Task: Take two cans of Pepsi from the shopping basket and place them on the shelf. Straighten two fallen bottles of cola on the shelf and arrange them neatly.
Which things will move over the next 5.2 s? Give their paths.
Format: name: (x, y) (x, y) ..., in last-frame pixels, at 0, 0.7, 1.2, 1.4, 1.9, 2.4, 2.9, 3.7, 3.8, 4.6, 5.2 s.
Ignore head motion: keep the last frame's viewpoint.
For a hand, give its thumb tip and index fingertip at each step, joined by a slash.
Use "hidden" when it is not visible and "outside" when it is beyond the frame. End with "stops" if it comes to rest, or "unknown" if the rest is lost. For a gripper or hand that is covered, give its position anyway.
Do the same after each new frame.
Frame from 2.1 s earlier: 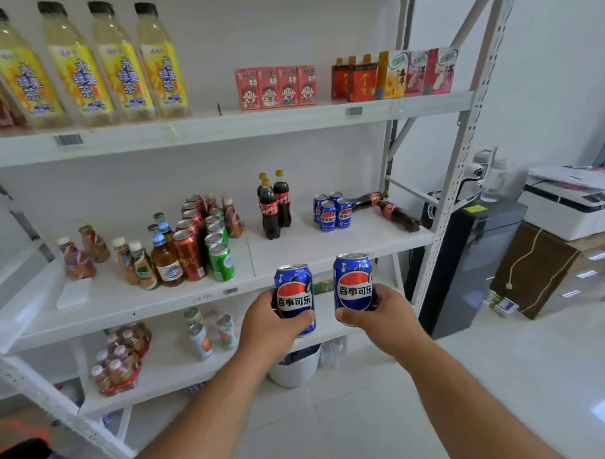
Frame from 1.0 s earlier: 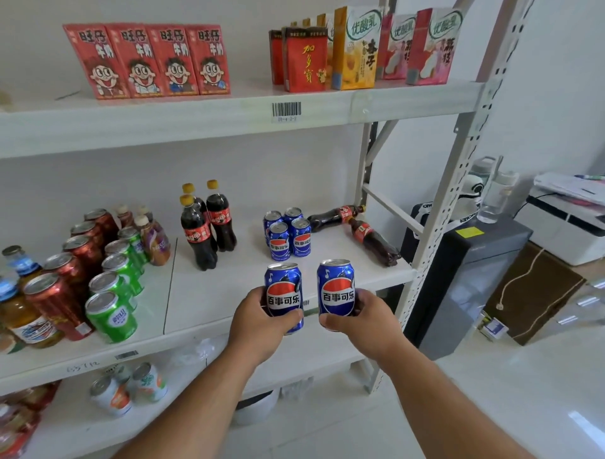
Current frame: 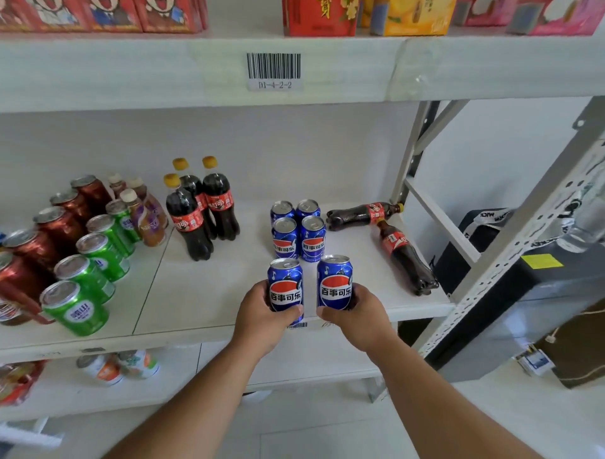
blue Pepsi can: (285, 290) (288, 266) (290, 271) (290, 271) (289, 266) (288, 259) stops
blue Pepsi can: (335, 286) (324, 266) (322, 269) (322, 270) (319, 265) (318, 258) stops
cola bottle with yellow cap: (406, 256) (406, 256) (406, 256) (406, 256) (406, 256) (406, 256) (406, 256) (406, 256) (399, 249) (394, 259) (394, 265)
left hand: (302, 308)/(283, 283) (303, 290)/(286, 263) (306, 297)/(284, 266) (298, 298)/(283, 269) (296, 291)/(280, 266) (294, 283)/(279, 258) (291, 285)/(275, 258) (358, 273)/(347, 247) (367, 264)/(354, 238) (364, 224)/(351, 207) (355, 233)/(346, 216)
right hand: (317, 311)/(334, 288) (311, 288)/(324, 267) (308, 290)/(323, 262) (322, 295)/(334, 271) (316, 283)/(328, 265) (315, 276)/(327, 260) (321, 277)/(335, 258) (391, 261)/(402, 250) (402, 260)/(413, 248) (407, 260)/(420, 252) (404, 266)/(415, 261)

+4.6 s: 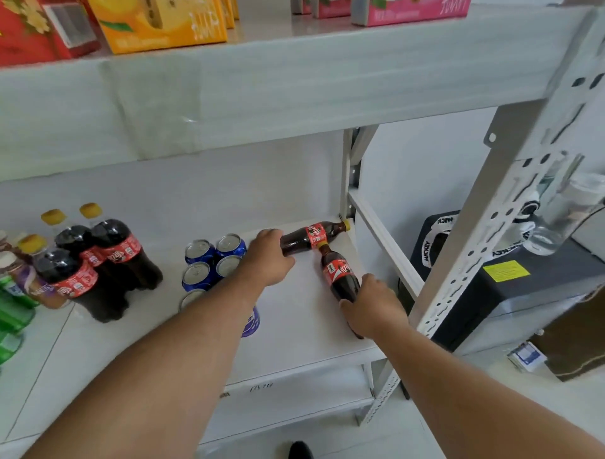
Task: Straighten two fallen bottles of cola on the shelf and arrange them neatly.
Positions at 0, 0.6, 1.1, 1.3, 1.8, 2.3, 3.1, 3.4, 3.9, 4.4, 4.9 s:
cola bottle with yellow cap: (304, 238) (306, 240) (303, 279) (303, 279) (303, 279) (242, 300) (60, 342) (59, 325) (91, 305) (97, 311) (105, 311)
cola bottle with yellow cap: (343, 287) (346, 287) (351, 296) (350, 296) (359, 286) (312, 296) (91, 334) (104, 309) (127, 286) (133, 288) (136, 290)
left hand: (292, 257)/(280, 237) (294, 263)/(285, 243) (318, 296)/(289, 273) (320, 283)/(297, 272) (325, 290)/(296, 271) (266, 320)/(234, 293) (42, 371)/(7, 343) (42, 355)/(9, 326) (86, 324)/(53, 303) (97, 330)/(60, 308) (101, 345)/(82, 323)
right hand: (342, 299)/(360, 285) (344, 302)/(359, 292) (344, 301)/(362, 299) (344, 300)/(358, 297) (347, 291)/(358, 295) (299, 317)/(304, 307) (57, 363)/(77, 340) (77, 340)/(97, 318) (115, 313)/(121, 299) (116, 313)/(134, 290) (124, 324)/(143, 302)

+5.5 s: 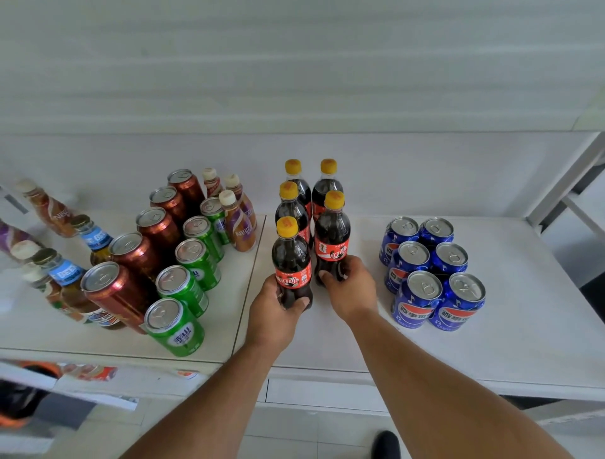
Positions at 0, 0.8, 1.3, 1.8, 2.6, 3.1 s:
cola bottle with yellow cap: (293, 268) (293, 268) (293, 267) (295, 267) (307, 257) (309, 254)
cola bottle with yellow cap: (332, 242) (328, 229) stops
left hand: (306, 300)/(288, 276) (306, 299)/(289, 275) (306, 301)/(290, 276) (285, 297)/(288, 278) (297, 287)/(300, 267) (300, 283)/(303, 262)
right hand: (325, 271)/(338, 259) (321, 258)/(334, 248) (324, 264)/(338, 253) (313, 299)/(316, 285) (321, 282)/(319, 271) (323, 280)/(323, 268)

